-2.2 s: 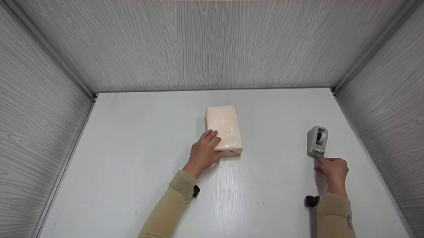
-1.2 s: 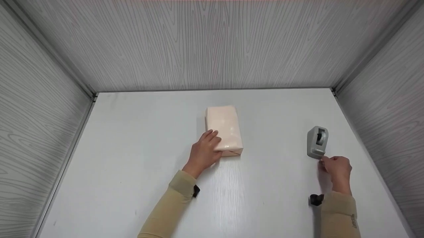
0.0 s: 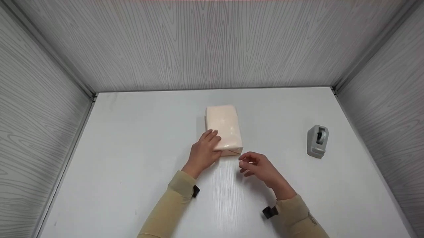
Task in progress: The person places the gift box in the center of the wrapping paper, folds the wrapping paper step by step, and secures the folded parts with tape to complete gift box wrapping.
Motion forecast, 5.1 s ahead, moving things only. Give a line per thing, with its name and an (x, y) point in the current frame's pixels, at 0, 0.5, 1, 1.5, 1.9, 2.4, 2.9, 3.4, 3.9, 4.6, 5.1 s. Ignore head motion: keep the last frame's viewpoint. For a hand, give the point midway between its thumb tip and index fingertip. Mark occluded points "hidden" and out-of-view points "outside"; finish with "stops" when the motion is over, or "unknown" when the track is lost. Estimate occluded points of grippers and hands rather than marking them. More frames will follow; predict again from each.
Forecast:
piece of clear tape: (240, 161) (229, 156) (226, 150) stops
left hand: (218, 142) (218, 141) (220, 141) (223, 142) (223, 142) (223, 143) (223, 143) (222, 143) (222, 142) (217, 139) (207, 129)
right hand: (237, 159) (225, 154) (223, 150) (223, 150) (222, 150) (223, 153) (225, 152) (225, 150) (222, 150) (243, 144) (237, 129)

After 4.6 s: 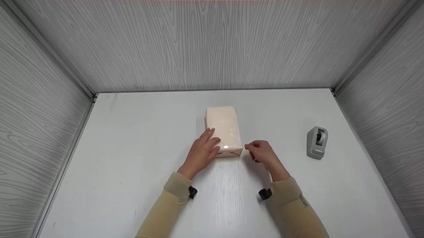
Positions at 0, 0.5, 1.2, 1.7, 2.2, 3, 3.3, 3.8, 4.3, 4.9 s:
gift box in pale pink wrapping paper: (223, 132) (223, 132) (226, 133) (228, 138) (229, 143) stops
left hand: (217, 140) (207, 130) (209, 134) (211, 142) (211, 144) (211, 143) (212, 143) (211, 142) (211, 141) (208, 138)
right hand: (242, 144) (237, 130) (239, 134) (240, 142) (240, 144) (240, 143) (240, 144) (239, 143) stops

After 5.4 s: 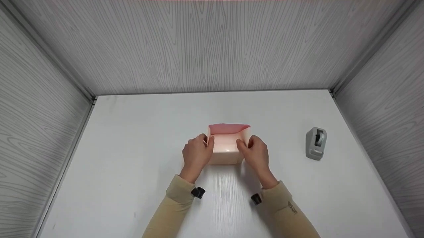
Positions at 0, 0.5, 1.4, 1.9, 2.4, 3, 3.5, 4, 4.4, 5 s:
right hand: (240, 141) (241, 140) (243, 136) (244, 139) (244, 135) (243, 135) (244, 144) (244, 143) (245, 139) (244, 126)

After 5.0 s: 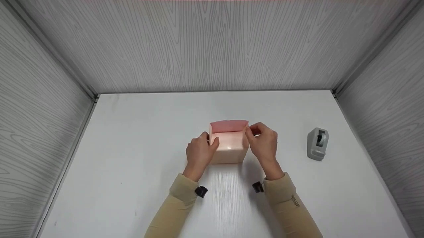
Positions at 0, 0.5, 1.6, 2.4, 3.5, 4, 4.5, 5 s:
right hand: (245, 126) (246, 124) (237, 135) (224, 139) (240, 147) (233, 146) (225, 139) (241, 130)

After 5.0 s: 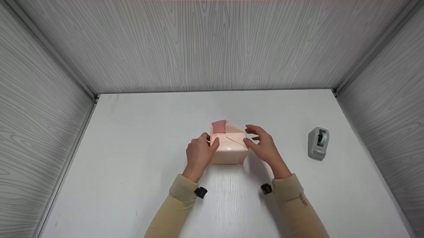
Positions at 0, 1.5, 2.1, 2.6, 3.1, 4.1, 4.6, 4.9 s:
right hand: (241, 130) (232, 128) (230, 125) (228, 124) (225, 122) (230, 116) (238, 138) (235, 142)

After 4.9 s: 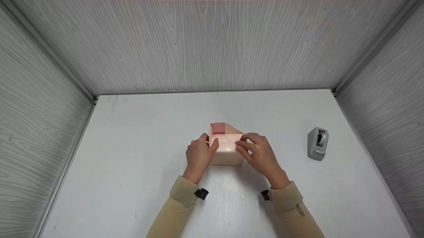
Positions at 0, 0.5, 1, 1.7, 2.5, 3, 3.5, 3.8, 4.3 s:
left hand: (211, 138) (211, 138) (208, 144) (208, 141) (209, 136) (207, 131) (207, 126) (208, 128) (209, 143)

